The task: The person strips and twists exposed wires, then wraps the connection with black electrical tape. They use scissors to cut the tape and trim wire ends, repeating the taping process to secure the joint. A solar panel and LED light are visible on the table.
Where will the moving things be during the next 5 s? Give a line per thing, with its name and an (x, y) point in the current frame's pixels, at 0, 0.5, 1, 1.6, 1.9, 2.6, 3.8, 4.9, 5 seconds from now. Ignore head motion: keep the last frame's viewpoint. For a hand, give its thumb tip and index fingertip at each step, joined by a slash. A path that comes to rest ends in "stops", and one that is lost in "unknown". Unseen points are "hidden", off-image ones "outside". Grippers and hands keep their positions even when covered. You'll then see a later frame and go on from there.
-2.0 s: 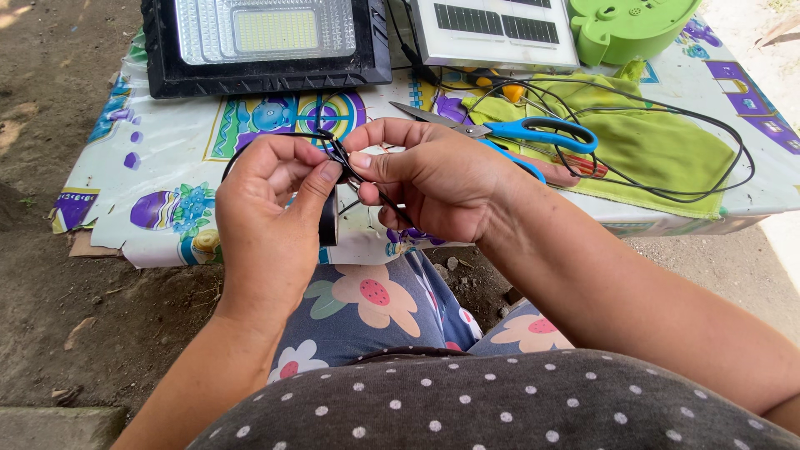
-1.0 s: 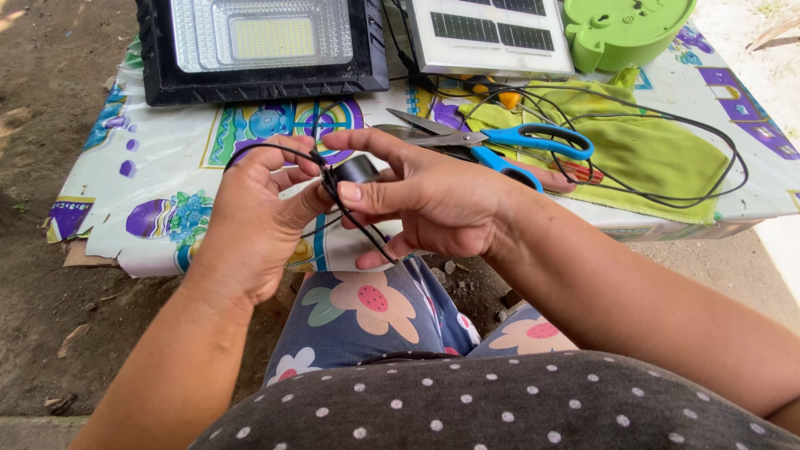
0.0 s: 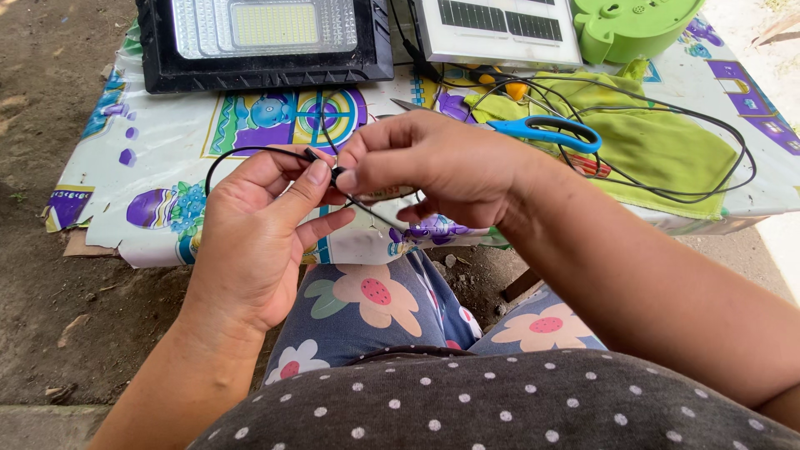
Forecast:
roll of black electrical tape: (390, 189) (391, 128) (376, 122) (400, 115) (357, 187) (367, 175) (359, 178) (355, 181) (356, 184)
blue-handled scissors: (506, 127) (506, 127) (506, 127) (506, 127) (506, 127) (506, 127) (493, 135) (547, 133) (523, 136)
thin black spliced cable: (332, 175) (340, 181) (326, 140) (341, 126) (335, 116) (344, 109) (318, 51) (318, 67) (321, 70)
left hand: (317, 166)/(324, 163) (330, 176)/(339, 182) (335, 145)/(334, 152) (321, 120)/(331, 129) (312, 107)/(319, 115) (324, 102)/(328, 103) (298, 39)/(309, 43) (303, 57)/(312, 60) (307, 62)/(315, 64)
right hand: (350, 183)/(352, 180) (359, 166)/(366, 150) (349, 146)/(362, 132) (359, 166)/(356, 151) (332, 212)/(328, 145) (348, 196)/(392, 142) (514, 174)/(530, 110) (626, 163)/(585, 114) (593, 170)/(563, 123)

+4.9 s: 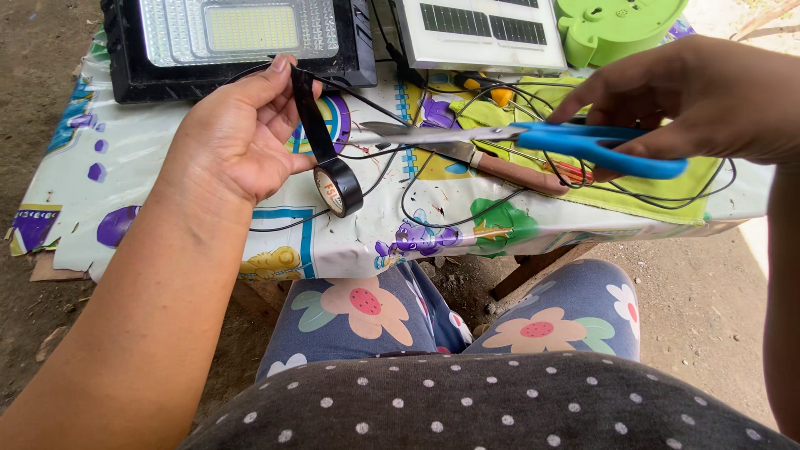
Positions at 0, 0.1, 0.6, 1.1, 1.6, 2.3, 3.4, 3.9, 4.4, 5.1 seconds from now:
roll of black electrical tape: (338, 188) (339, 190) (335, 202) (376, 193) stops
blue-handled scissors: (530, 136) (507, 139) (459, 144) (464, 143) (482, 124) hidden (555, 134) stops
thin black spliced cable: (298, 71) (301, 75) (316, 79) (312, 69) (301, 34) (337, 71) (376, 34) (343, 61) (353, 66) (343, 48)
left hand: (281, 62)/(291, 64) (285, 67)/(295, 68) (299, 71)/(310, 72) (298, 54)/(309, 53) (274, 32)/(281, 27) (322, 91)/(307, 45) (300, 122)/(312, 112) (330, 85)/(322, 85) (321, 97)/(315, 96) (335, 60)/(320, 73)
right hand: (607, 165)/(566, 117) (575, 173)/(546, 125) (520, 156)/(483, 125) (521, 151)/(489, 132) (526, 154)/(515, 115) (354, 76)/(349, 70) (377, 23)/(382, 37) (348, 45)/(356, 59) (360, 49)/(366, 71) (345, 36)/(356, 56)

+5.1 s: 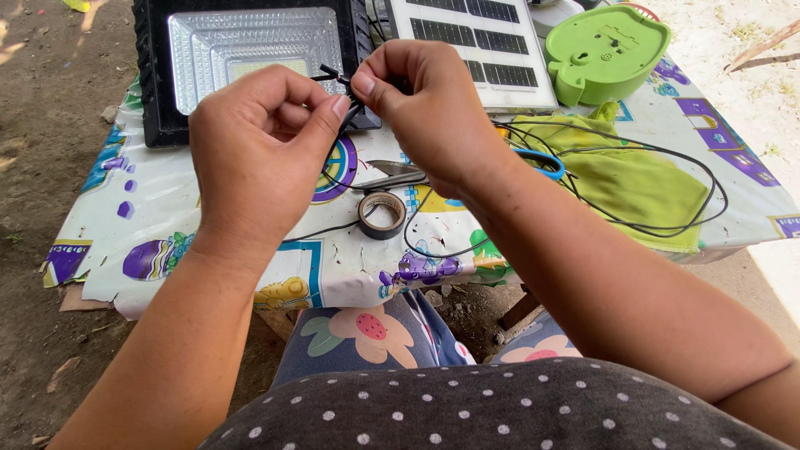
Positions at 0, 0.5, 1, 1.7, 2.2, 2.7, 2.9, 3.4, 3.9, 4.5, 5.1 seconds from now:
thin black spliced cable: (350, 89) (349, 92) (333, 96) (331, 100) (327, 102) (327, 117) (333, 109) (342, 104) (328, 105) (307, 115) (324, 107)
left hand: (344, 100)/(330, 112) (327, 102)/(314, 116) (307, 85)/(298, 89) (225, 88)/(223, 106) (306, 12)/(319, 126) (311, 67)/(318, 43) (317, 58)/(324, 21) (309, 110)/(303, 100) (303, 128)/(295, 134) (269, 132)/(268, 111) (311, 98)/(307, 94)
right hand: (352, 78)/(361, 95) (361, 92)/(371, 104) (353, 106)/(345, 108) (343, 107)/(353, 105) (343, 106)/(344, 104) (337, 117)/(345, 117) (343, 108)/(351, 115) (355, 95)/(351, 114) (338, 79)/(357, 106) (320, 110)/(339, 125) (333, 99)/(340, 107)

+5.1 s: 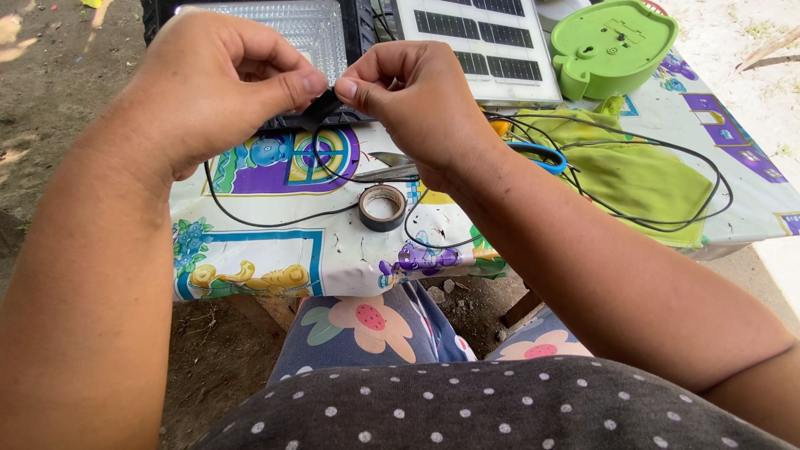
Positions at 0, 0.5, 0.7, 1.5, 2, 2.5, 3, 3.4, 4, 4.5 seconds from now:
thin black spliced cable: (330, 96) (337, 88) (333, 90) (340, 80) (327, 98) (321, 99) (314, 102) (315, 88) (306, 86) (301, 87)
left hand: (317, 86)/(313, 82) (317, 83)/(314, 84) (322, 85)/(318, 82) (307, 90)/(319, 130) (317, 110)/(326, 102) (311, 109)/(307, 97) (303, 100)/(289, 82) (293, 92)/(282, 76) (268, 73)/(281, 87) (244, 66)/(284, 86)
right hand: (339, 89)/(345, 97) (350, 75)/(348, 87) (346, 99)/(343, 82) (351, 82)/(356, 76) (339, 106)/(335, 90) (339, 95)/(355, 38) (331, 100)/(337, 62) (331, 95)/(316, 65) (322, 90)/(301, 66) (349, 100)/(298, 71)

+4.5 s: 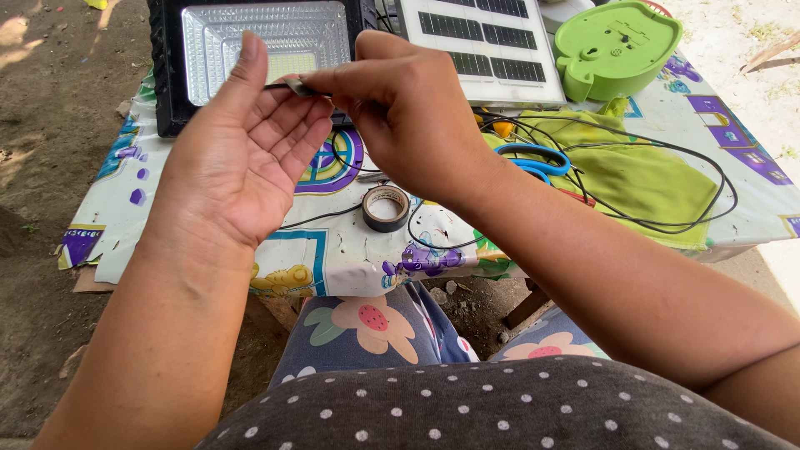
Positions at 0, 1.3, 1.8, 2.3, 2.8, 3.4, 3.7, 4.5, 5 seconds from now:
thin black spliced cable: (306, 87) (319, 89) (324, 115) (326, 119) (316, 103) (314, 115) (317, 118) (298, 102) (308, 101)
left hand: (250, 66)/(289, 87) (310, 87)/(305, 80) (315, 113)/(313, 115) (317, 123)/(311, 105) (304, 113)/(304, 106) (299, 112)/(300, 103) (306, 116)/(305, 105) (291, 113)/(282, 103) (286, 103)/(281, 99)
right hand: (354, 100)/(304, 72) (330, 97)/(336, 89) (334, 116)/(339, 113) (338, 124)/(349, 123) (328, 96)/(331, 108) (321, 106)/(319, 122) (326, 111)/(331, 131) (305, 101)/(306, 115) (309, 120)/(329, 90)

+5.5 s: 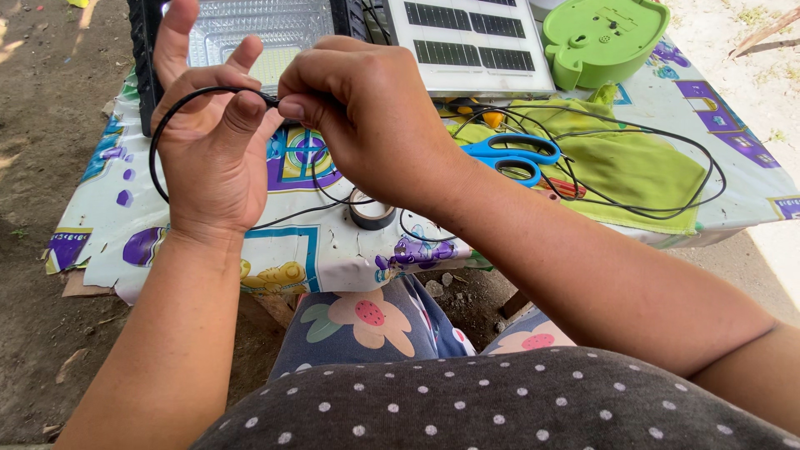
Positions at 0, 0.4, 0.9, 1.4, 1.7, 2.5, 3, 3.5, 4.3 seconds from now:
thin black spliced cable: (272, 101) (277, 101) (284, 103) (286, 108) (311, 94) (300, 115) (307, 144) (174, 141) (215, 309)
left hand: (254, 114)/(244, 107) (255, 107)/(275, 100) (259, 90)/(277, 100) (269, 96)/(290, 95) (257, 99)/(260, 65) (275, 111)/(271, 99) (298, 138)/(285, 131) (133, 137)/(143, 120) (123, 188)/(62, 184)
right hand: (285, 104)/(295, 94) (289, 100)/(304, 108) (285, 124)/(288, 104) (291, 112)/(301, 109) (324, 100)/(309, 85) (310, 122)/(326, 131) (324, 148)/(324, 148) (364, 133)/(384, 99) (467, 350)/(501, 355)

